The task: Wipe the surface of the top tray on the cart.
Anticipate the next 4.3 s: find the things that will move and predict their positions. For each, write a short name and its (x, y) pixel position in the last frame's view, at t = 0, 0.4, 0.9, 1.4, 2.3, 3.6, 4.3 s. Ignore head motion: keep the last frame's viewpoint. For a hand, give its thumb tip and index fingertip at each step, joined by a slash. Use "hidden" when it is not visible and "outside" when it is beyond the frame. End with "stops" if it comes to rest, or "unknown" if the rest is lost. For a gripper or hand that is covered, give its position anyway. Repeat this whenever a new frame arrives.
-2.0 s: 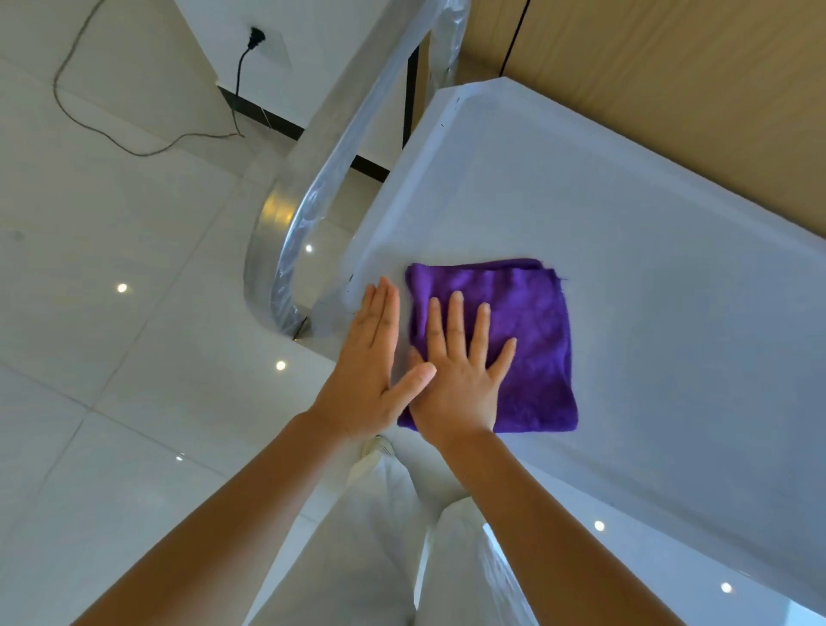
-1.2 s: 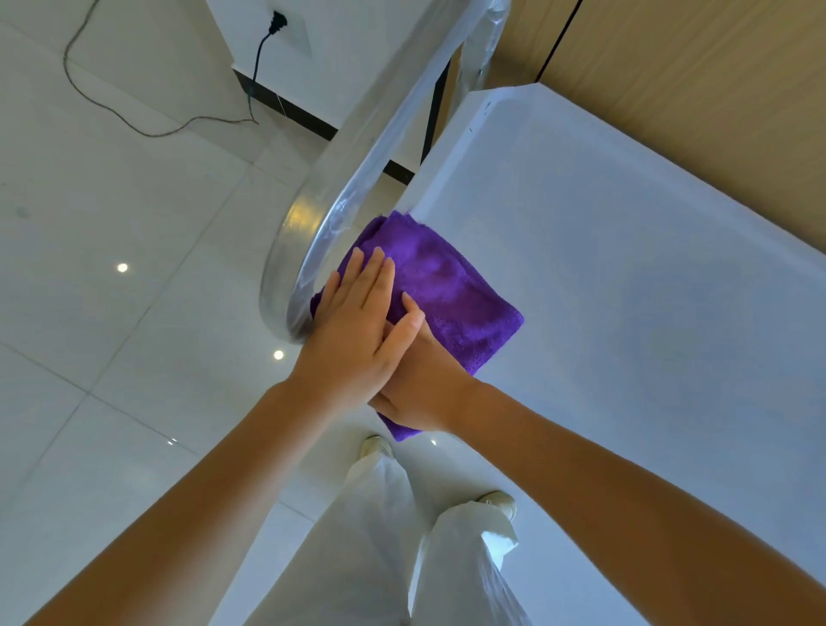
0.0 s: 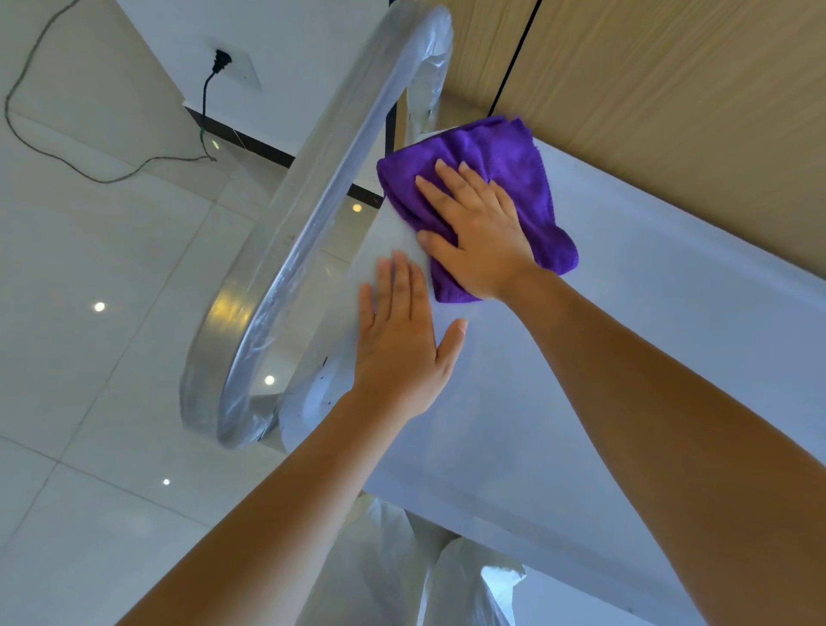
purple cloth: (478, 200) (531, 184) (676, 252) (825, 338) outside outside outside
left hand: (462, 315)/(411, 259) (505, 325)/(455, 277) (594, 359)/(542, 291) (596, 358)/(551, 295) (769, 421)/(726, 343) outside outside
right hand: (420, 227)/(419, 173) (474, 191)/(489, 139) (619, 247)/(644, 201) (766, 316)/(809, 281) outside outside outside

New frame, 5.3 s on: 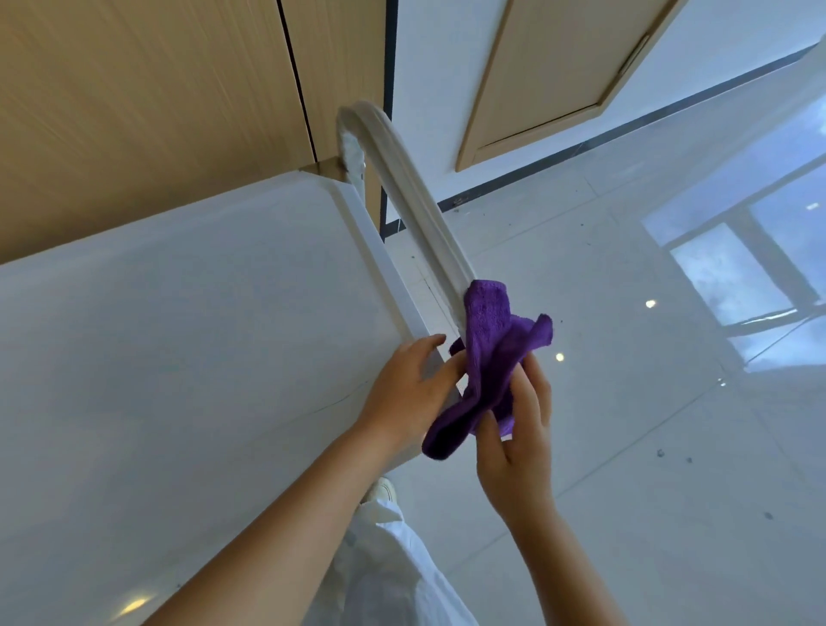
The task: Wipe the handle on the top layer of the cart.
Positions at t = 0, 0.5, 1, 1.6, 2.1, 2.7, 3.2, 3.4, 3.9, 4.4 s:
purple cloth: (490, 361) (501, 373) (442, 262) (385, 172) (355, 142) (336, 134) (362, 157) (391, 195) (462, 299) (482, 365)
left hand: (470, 346)/(455, 332) (429, 372)/(431, 325) (407, 396)/(413, 361) (411, 388)/(411, 352) (415, 362)/(420, 324) (414, 359)/(413, 307) (412, 346)/(417, 299) (411, 344)/(416, 300) (410, 351)/(417, 317) (416, 352)/(418, 308)
right hand: (486, 399)/(490, 352) (472, 383)/(490, 357) (426, 277)/(448, 204) (374, 177)/(387, 95) (343, 130)/(342, 85) (322, 107)/(328, 106) (357, 147)/(352, 71) (385, 190)/(389, 108) (449, 320)/(470, 268) (450, 371)/(496, 330)

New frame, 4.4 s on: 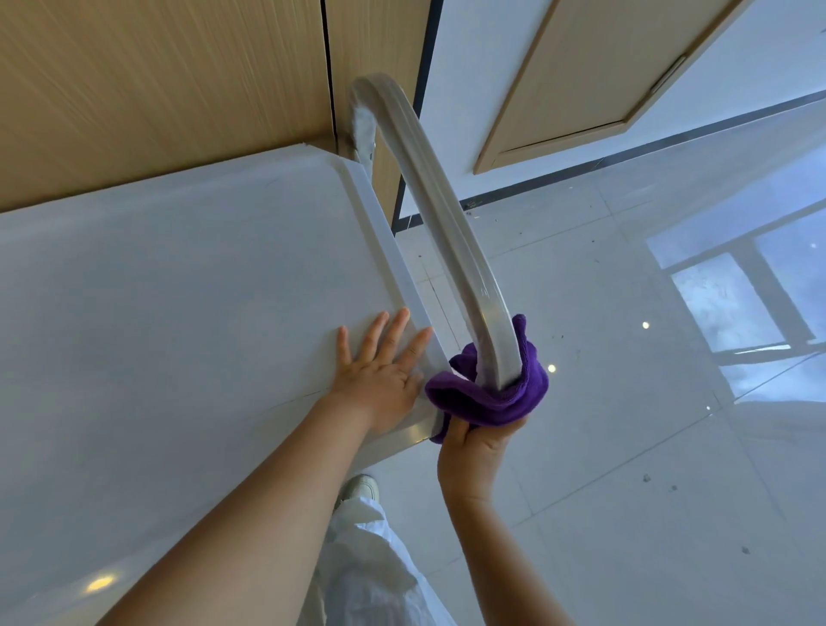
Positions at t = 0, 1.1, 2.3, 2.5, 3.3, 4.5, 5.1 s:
purple cloth: (493, 391) (228, 474) outside outside outside outside outside
left hand: (422, 366)/(428, 319) (148, 504)/(181, 432) outside outside unknown
right hand: (457, 392)/(512, 357) (176, 560)/(184, 489) outside outside outside outside outside

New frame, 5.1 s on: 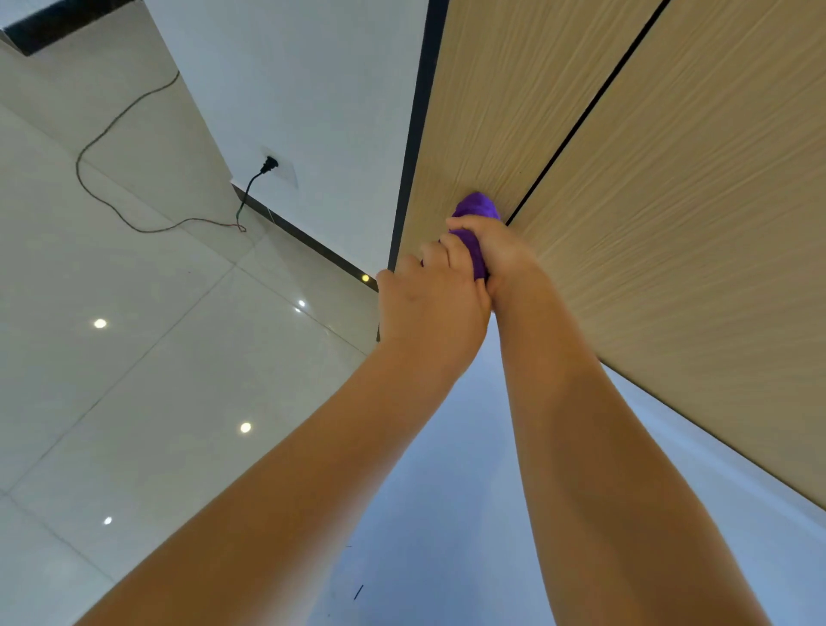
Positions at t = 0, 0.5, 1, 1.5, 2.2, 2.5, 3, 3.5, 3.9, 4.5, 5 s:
purple cloth: (475, 232) (467, 248) (386, 338) (293, 502) outside outside (351, 622) (320, 516) outside (371, 420) (338, 480)
left hand: (477, 267)/(441, 224) (467, 299)/(432, 234) (365, 450)/(323, 397) outside/(214, 549) outside/(239, 609) outside/(235, 590) outside/(171, 599) (264, 578)/(287, 485) outside/(262, 510) (278, 568)/(291, 471) (267, 543)/(288, 462)
right hand: (436, 228)/(449, 241) (432, 240)/(458, 247) (348, 350)/(454, 294) (224, 515)/(361, 429) outside/(282, 556) outside/(266, 572) outside/(407, 529) (355, 483)/(335, 502) outside/(274, 603) (377, 370)/(412, 386) (322, 478)/(353, 482)

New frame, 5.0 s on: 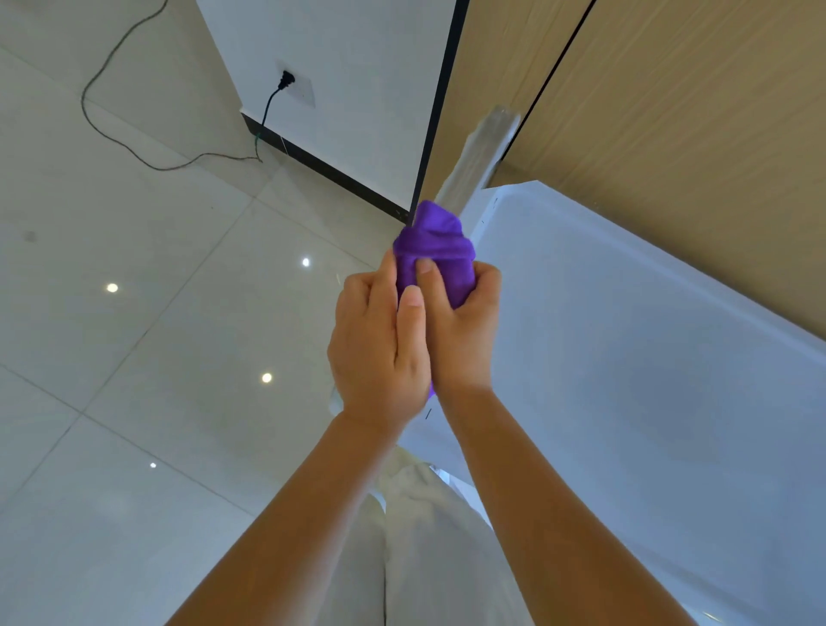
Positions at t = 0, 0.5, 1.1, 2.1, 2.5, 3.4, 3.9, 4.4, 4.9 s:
purple cloth: (434, 265) (430, 434) (453, 310) (484, 299) (506, 242) (437, 426) (465, 445) (511, 469) (550, 486)
left hand: (401, 278)/(394, 251) (362, 342)/(365, 314) (364, 323)/(356, 369) (386, 303)/(349, 359) (381, 300)/(346, 359) (375, 299)/(354, 351) (387, 414)/(334, 374) (417, 453)/(414, 394) (501, 498)/(516, 440)
right hand: (423, 259)/(444, 270) (373, 417)/(386, 397) (447, 254)/(451, 247) (446, 255)/(464, 253) (484, 201)/(507, 180) (401, 413)/(416, 386) (434, 425)/(455, 404) (485, 449)/(498, 428) (537, 468)/(549, 451)

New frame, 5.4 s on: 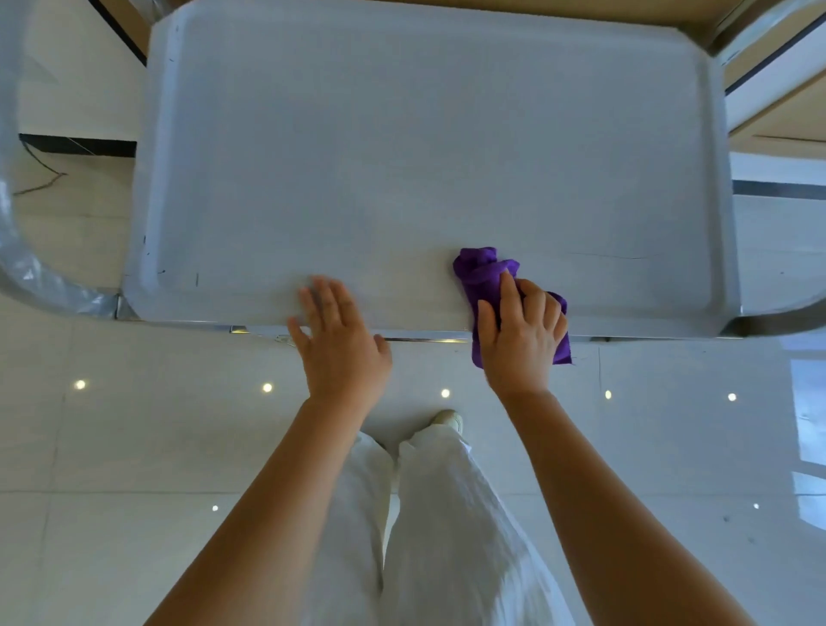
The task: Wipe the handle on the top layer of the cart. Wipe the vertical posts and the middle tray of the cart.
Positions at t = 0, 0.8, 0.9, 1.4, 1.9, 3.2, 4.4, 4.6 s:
purple cloth: (506, 305) (683, 309) (690, 310) (558, 306) (467, 305) (212, 350) (192, 325) (149, 314)
left hand: (373, 328)/(329, 271) (479, 353)/(468, 290) (480, 356)/(471, 291) (471, 355)/(476, 290) (322, 376)/(319, 314) (172, 374)/(120, 351) unknown
right hand: (489, 297)/(507, 280) (689, 302)/(705, 282) (696, 302)/(715, 287) (539, 304)/(561, 280) (442, 306)/(463, 276) (221, 362)/(166, 365) (182, 330)/(191, 299) (142, 311)/(156, 293)

